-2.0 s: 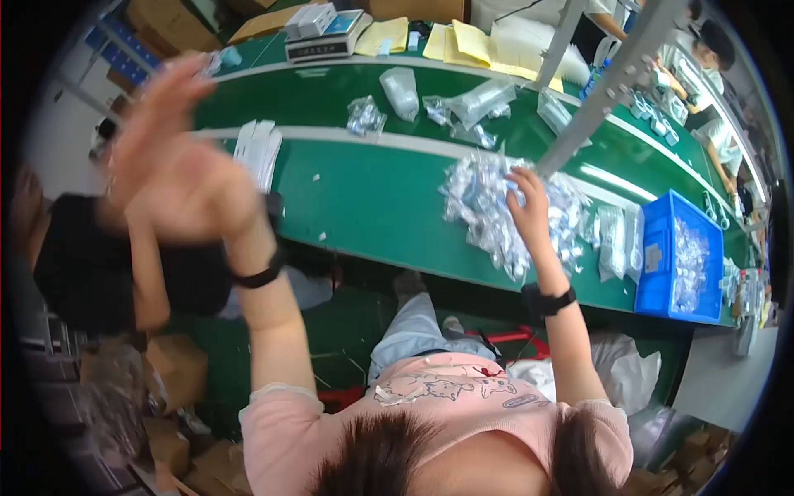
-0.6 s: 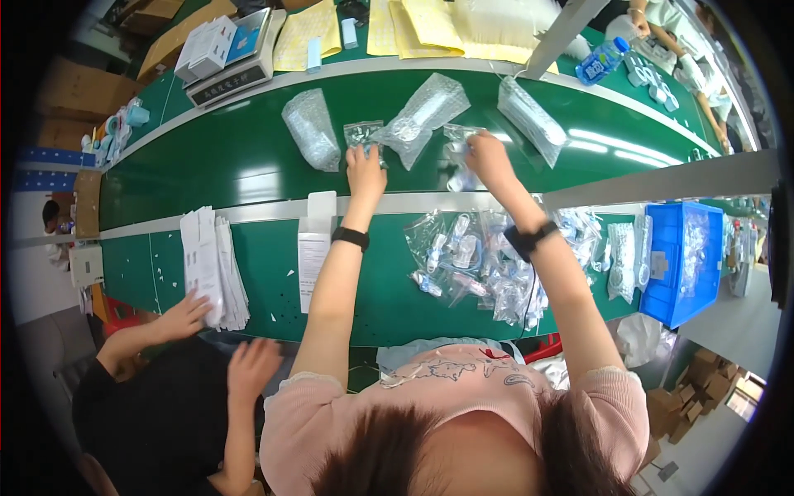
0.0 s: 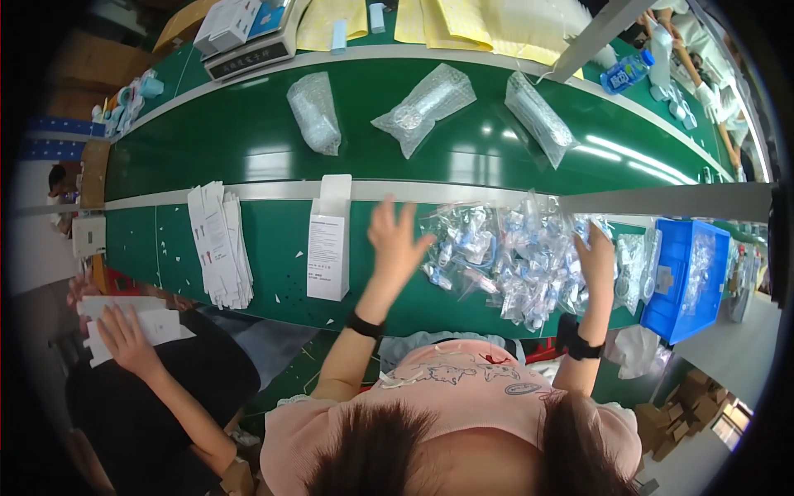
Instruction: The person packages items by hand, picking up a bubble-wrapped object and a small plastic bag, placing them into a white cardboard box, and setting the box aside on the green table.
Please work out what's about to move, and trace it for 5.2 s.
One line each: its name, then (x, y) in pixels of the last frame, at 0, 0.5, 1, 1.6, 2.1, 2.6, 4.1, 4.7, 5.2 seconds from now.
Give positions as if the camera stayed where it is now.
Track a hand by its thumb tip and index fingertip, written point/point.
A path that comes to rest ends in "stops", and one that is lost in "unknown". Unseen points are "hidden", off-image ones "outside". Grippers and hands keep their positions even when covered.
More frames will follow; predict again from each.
bubble-wrapped handheld fan: (315, 114) (305, 113) (371, 128) (605, 286) (610, 260) (603, 280) stops
bubble-wrapped handheld fan: (424, 108) (424, 108) (427, 148) (632, 285) (631, 258) (625, 264) stops
bubble-wrapped handheld fan: (540, 118) (515, 113) (425, 117) (608, 310) (638, 275) (632, 253) (650, 262) (524, 286) (487, 302)
white cardboard box: (328, 248) (328, 248) (328, 248) (328, 248) (328, 248) (328, 248) (455, 280) (473, 286) (480, 291)
left hand: (424, 234)/(405, 202) (324, 120)/(297, 103) (361, 130)/(369, 118) (591, 290)/(587, 247) (604, 286)/(602, 249) (455, 271)/(443, 249) (454, 296)/(445, 251) (482, 311)/(457, 297) (477, 323)/(452, 300)
right hand: (578, 235)/(588, 222) (502, 116)/(514, 101) (421, 125)/(409, 123) (617, 297)/(608, 274) (643, 268)/(649, 259) (635, 243)/(652, 237) (662, 250)/(685, 233) (518, 280)/(557, 258) (551, 228)/(559, 210)

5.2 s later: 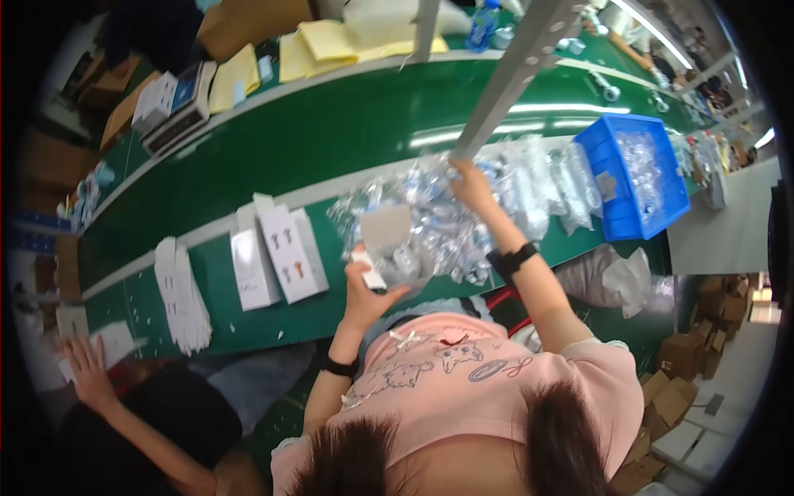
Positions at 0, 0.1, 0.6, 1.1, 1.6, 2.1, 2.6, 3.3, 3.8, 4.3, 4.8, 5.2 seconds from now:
bubble-wrapped handheld fan: (401, 259) (390, 256) (384, 258) hidden hidden hidden hidden hidden hidden hidden hidden hidden
white cardboard box: (395, 254) (386, 256) (383, 260) (388, 263) (384, 265) (374, 257) (379, 183) (323, 75) (303, 77) (282, 50) (275, 72) (275, 72)
small clear accessory bag: hidden (458, 172) (434, 175) (384, 260) (378, 264) (374, 249) (387, 173) (323, 64) (300, 70) (282, 43) hidden hidden
white cardboard box: (293, 250) (293, 250) (293, 250) (293, 250) (293, 250) (293, 250) (292, 249) (305, 252) (304, 251) (312, 252) (310, 248) (315, 217)
bubble-wrapped handheld fan: hidden hidden hidden (478, 85) (478, 85) (478, 85) (478, 85) (478, 85) (478, 85) (478, 85) (478, 85) (423, 95)
left hand: (405, 286)/(365, 267) (399, 284)/(358, 263) (384, 273)/(372, 258) (374, 249)/(365, 252) (371, 248)/(361, 252) (358, 249)/(351, 256) (307, 235)/(278, 219) (321, 250)/(297, 216) (321, 246)/(300, 209) (332, 248)/(312, 212) (328, 245)/(305, 216) (331, 232)/(302, 204)
right hand: (450, 180)/(450, 161) (446, 184)/(446, 164) (444, 198)/(439, 180) (410, 284)/(396, 282) (393, 281)/(380, 269) (402, 294)/(381, 270) (380, 211)/(397, 142) (316, 90)/(345, 46) (308, 101)/(325, 50) (278, 66)/(296, 33) (305, 65)/(312, 39) (426, 94)/(449, 77)

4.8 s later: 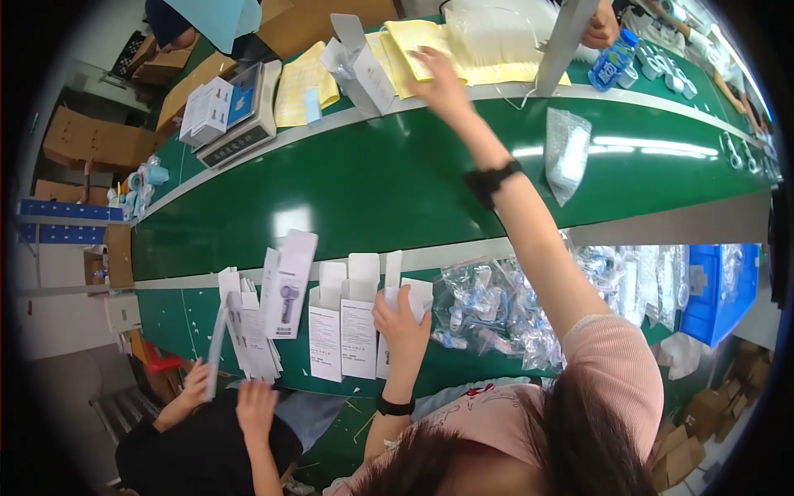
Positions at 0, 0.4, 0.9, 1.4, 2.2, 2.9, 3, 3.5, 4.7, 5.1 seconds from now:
white cardboard box: (404, 310) (421, 311) (457, 386) (484, 413) (486, 412) (484, 412) (482, 411) (478, 403) (472, 385) (469, 396)
bubble-wrapped handheld fan: (566, 155) (560, 156) (502, 425) (485, 403) (485, 418) hidden hidden hidden hidden hidden
small clear accessory bag: hidden hidden hidden (546, 288) (561, 283) (479, 373) (477, 373) (474, 360) (473, 341) (469, 350)
white cardboard box: (360, 330) (360, 330) (360, 330) (360, 330) (360, 330) (360, 330) (360, 330) (360, 330) (404, 317) (409, 320)
left hand: (427, 315)/(406, 285) (440, 326)/(412, 299) (468, 357)/(425, 346) (490, 394)/(455, 390) (482, 370)/(468, 352) (463, 338)/(449, 333) (461, 338)/(447, 334) (455, 336)/(444, 335) (437, 315)/(417, 284) (428, 327)/(401, 293)
right hand: (414, 83)/(425, 50) (553, 137)/(580, 119) (527, 304)/(579, 254) (543, 297)/(541, 282) (569, 283)/(569, 277) (503, 381)/(492, 379) (499, 385)/(490, 384) (492, 378)/(491, 372) (481, 380)/(489, 312) (479, 385)/(481, 321)

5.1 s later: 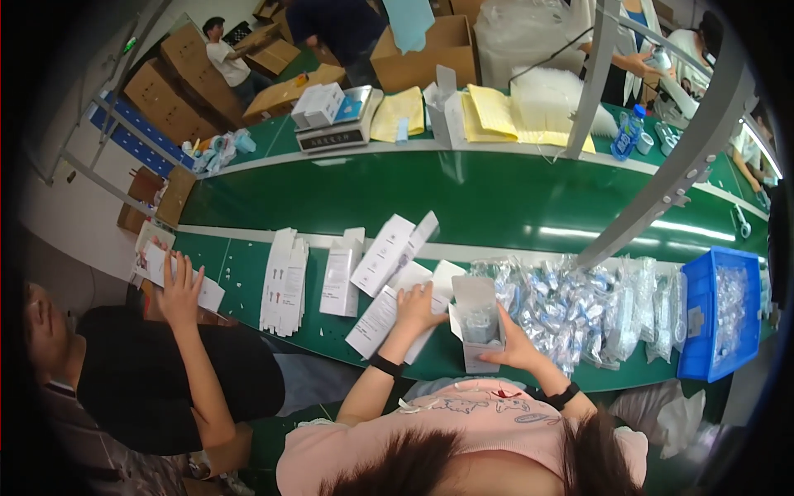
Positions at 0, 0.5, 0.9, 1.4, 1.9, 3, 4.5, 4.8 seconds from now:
white cardboard box: (479, 327) (512, 175) (486, 134) (473, 119) (458, 139) stops
small clear accessory bag: (480, 324) (515, 170) (486, 124) hidden hidden hidden hidden hidden
white cardboard box: (431, 310) (413, 314) (435, 292) (438, 297) (453, 314) (487, 330) (451, 320) (450, 319)
bubble-wrapped handheld fan: hidden hidden hidden (671, 213) (671, 213) (665, 231) (445, 326) (446, 326)
small clear accessory bag: hidden hidden hidden hidden hidden hidden (555, 270) (532, 285)
left hand: (446, 317)/(430, 282) (432, 327)/(413, 301) (451, 328)/(428, 298) (446, 323)/(413, 281) (458, 334)/(437, 282) (494, 347)/(470, 311) (461, 332)/(441, 313) (450, 332)/(441, 322)
right hand: (483, 361)/(495, 300) (499, 198)/(527, 162) (475, 144)/(501, 119) (467, 148)/(496, 119) (564, 304)/(563, 295) (671, 221)/(691, 201) (552, 267)/(553, 244) (536, 286)/(530, 261)

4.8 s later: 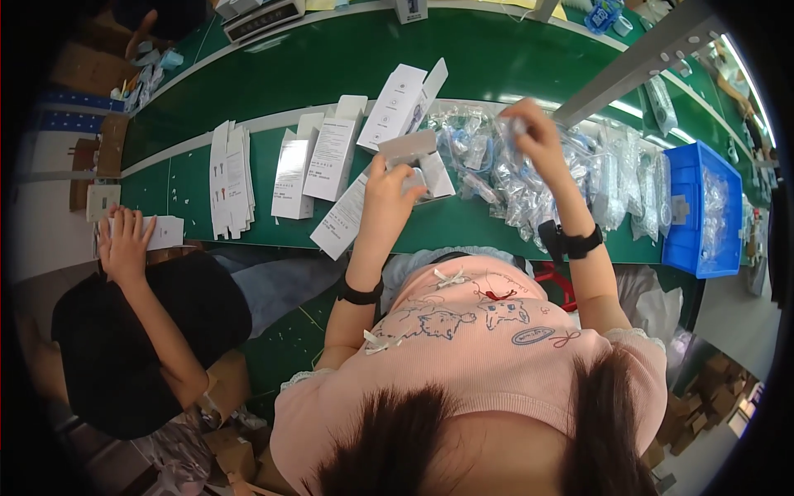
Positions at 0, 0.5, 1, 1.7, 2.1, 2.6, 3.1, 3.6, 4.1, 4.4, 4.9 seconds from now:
white cardboard box: (411, 10) (411, 10) (411, 10) (411, 10) (411, 10) (411, 10) (411, 10) (313, 5) outside stops
white cardboard box: (418, 171) (418, 174) (417, 168) (422, 167) (422, 170) (417, 165) (413, 165) outside outside outside outside
small clear accessory bag: (511, 131) (423, 169) (418, 165) (427, 158) (428, 171) (421, 168) (426, 176) (470, 42) outside outside outside
left hand: (420, 189)/(408, 178) (411, 179)/(398, 175) (405, 171)/(396, 170) (409, 170)/(400, 171) (406, 171)/(395, 173) (406, 176)/(395, 171) (282, 13)/(228, 14) (333, 14)/(297, 19) outside outside outside
right hand: (516, 133)/(507, 103) (461, 192)/(437, 186) (425, 200)/(423, 189) (441, 189)/(434, 180) (438, 208)/(433, 199) (453, 207)/(439, 195) (441, 209)/(439, 144) outside outside outside outside

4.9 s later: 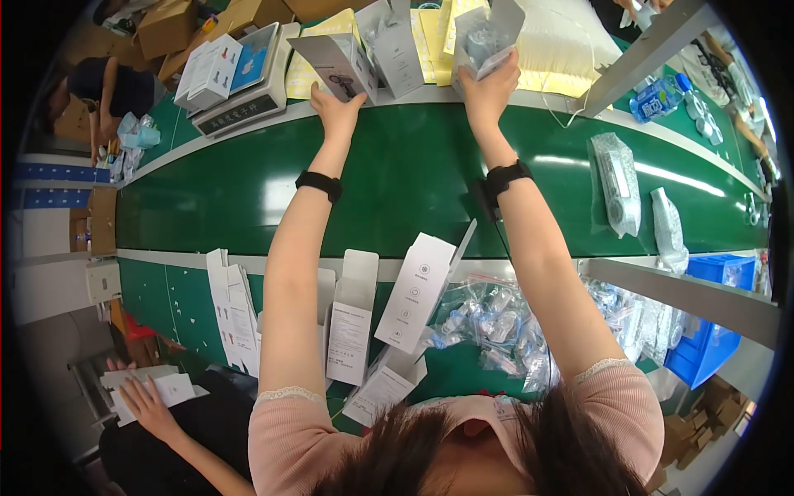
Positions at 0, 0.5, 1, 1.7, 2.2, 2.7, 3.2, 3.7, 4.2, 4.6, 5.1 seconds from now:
white cardboard box: (485, 47) (482, 83) stops
white cardboard box: (418, 293) (419, 295) (524, 335) (497, 366) (500, 359) (457, 388) (472, 413) (465, 399) (464, 397) (490, 355) (404, 260)
bubble-wrapped handheld fan: (617, 184) (617, 184) (617, 184) (559, 167) (583, 299) (459, 369) (466, 389) hidden hidden hidden hidden
small clear accessory bag: hidden hidden hidden hidden hidden (548, 356) (564, 284) (481, 432) (476, 400) (496, 348) (406, 262)
white cardboard box: (381, 389) (381, 389) (381, 389) (381, 389) (381, 389) (381, 389) (381, 389) (381, 389) (381, 389) (391, 379) (404, 365)
left hand: (364, 90)/(315, 83) (421, 269)/(404, 218) (502, 359)/(500, 321) (494, 390)/(484, 349) (501, 379)/(474, 360) (482, 398)/(439, 398) (473, 415)/(459, 411) (457, 399)/(448, 398) (455, 396)/(447, 393) (406, 371)/(390, 359) (429, 383)/(413, 354)
right hand: (460, 70)/(515, 52) (490, 232)/(512, 190) (509, 335)/(529, 278) (550, 158)/(564, 124) (631, 326)/(651, 283) (544, 361)/(550, 341) (556, 299)/(569, 269) (493, 422)/(488, 423) (488, 415)/(482, 402) (492, 380)/(511, 307) (425, 295)/(437, 229)

